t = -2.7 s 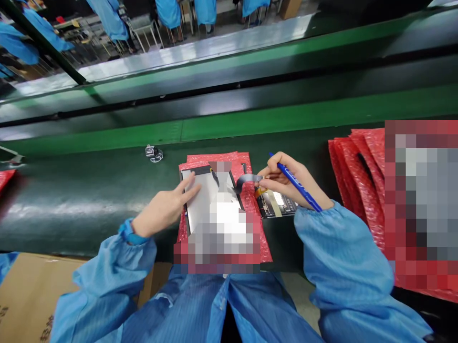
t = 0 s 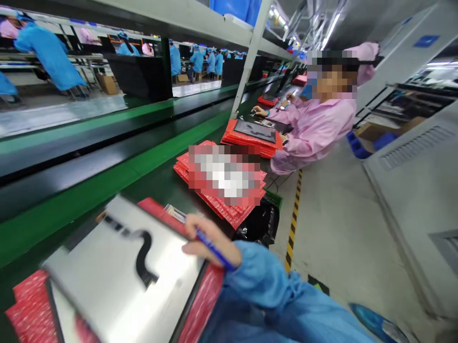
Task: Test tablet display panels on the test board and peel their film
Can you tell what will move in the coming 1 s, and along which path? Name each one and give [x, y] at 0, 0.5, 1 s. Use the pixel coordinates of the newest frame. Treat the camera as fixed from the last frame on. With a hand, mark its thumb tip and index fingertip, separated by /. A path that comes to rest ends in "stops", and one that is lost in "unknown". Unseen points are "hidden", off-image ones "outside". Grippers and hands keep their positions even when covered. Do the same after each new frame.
blue pen: [213, 249] [261, 173] [176, 289]
tablet display panel: [125, 272] [220, 175] [220, 175]
tablet display panel: [64, 314] [64, 314] [77, 338]
red bubble wrap bag: [190, 295] [226, 184] [226, 184]
right hand: [178, 254]/[197, 237] [241, 169]/[251, 171] [161, 284]/[159, 253]

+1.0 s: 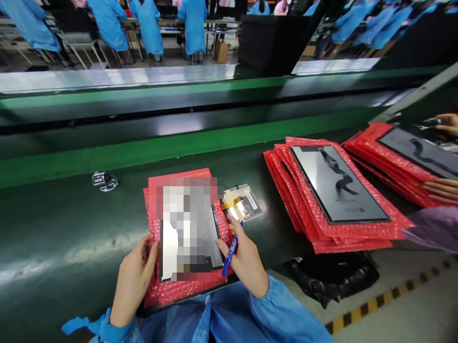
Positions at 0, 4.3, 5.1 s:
blue pen: [231, 252] [231, 273] [229, 258]
tablet display panel: [189, 232] [188, 220] [188, 220]
left hand: [158, 241]/[156, 237] [141, 216]/[143, 205] [185, 217]/[187, 198]
right hand: [221, 239]/[226, 216] [203, 245]/[206, 244] [195, 239]/[206, 250]

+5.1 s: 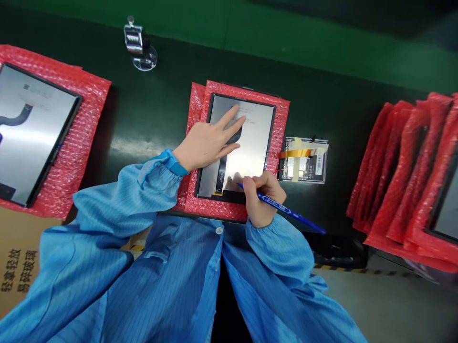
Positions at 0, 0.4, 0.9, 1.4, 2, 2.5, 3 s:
blue pen: [286, 212] [342, 178] [328, 155] [316, 169] [310, 173] [299, 182] [292, 231]
orange test ribbon cable: [296, 153] [296, 155] [272, 139] [272, 147] [267, 155] [263, 159] [283, 142]
left hand: [233, 147]/[242, 124] [239, 152]/[243, 144] [250, 134]/[261, 136] [260, 146]/[248, 158] [255, 157]/[242, 163] [256, 160]/[242, 165] [201, 156]/[195, 166]
right hand: [244, 177]/[253, 192] [305, 157]/[322, 147] [281, 133]/[276, 125] [269, 143]/[267, 149] [260, 153]/[262, 159] [257, 156]/[255, 164] [271, 200]/[273, 174]

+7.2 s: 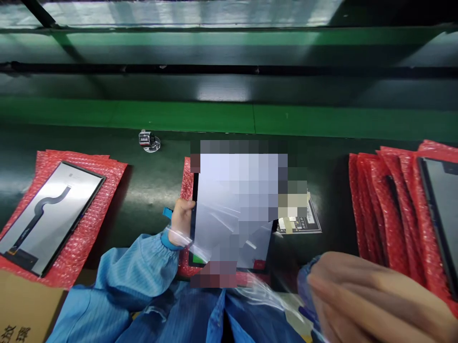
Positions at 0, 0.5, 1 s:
blue pen: hidden [304, 204] [308, 172]
tablet display panel: [233, 212] [240, 231] [246, 239]
clear protective film: hidden [228, 195] [195, 156]
left hand: [196, 200]/[193, 208] [210, 213]/[206, 216] [208, 196]/[214, 188]

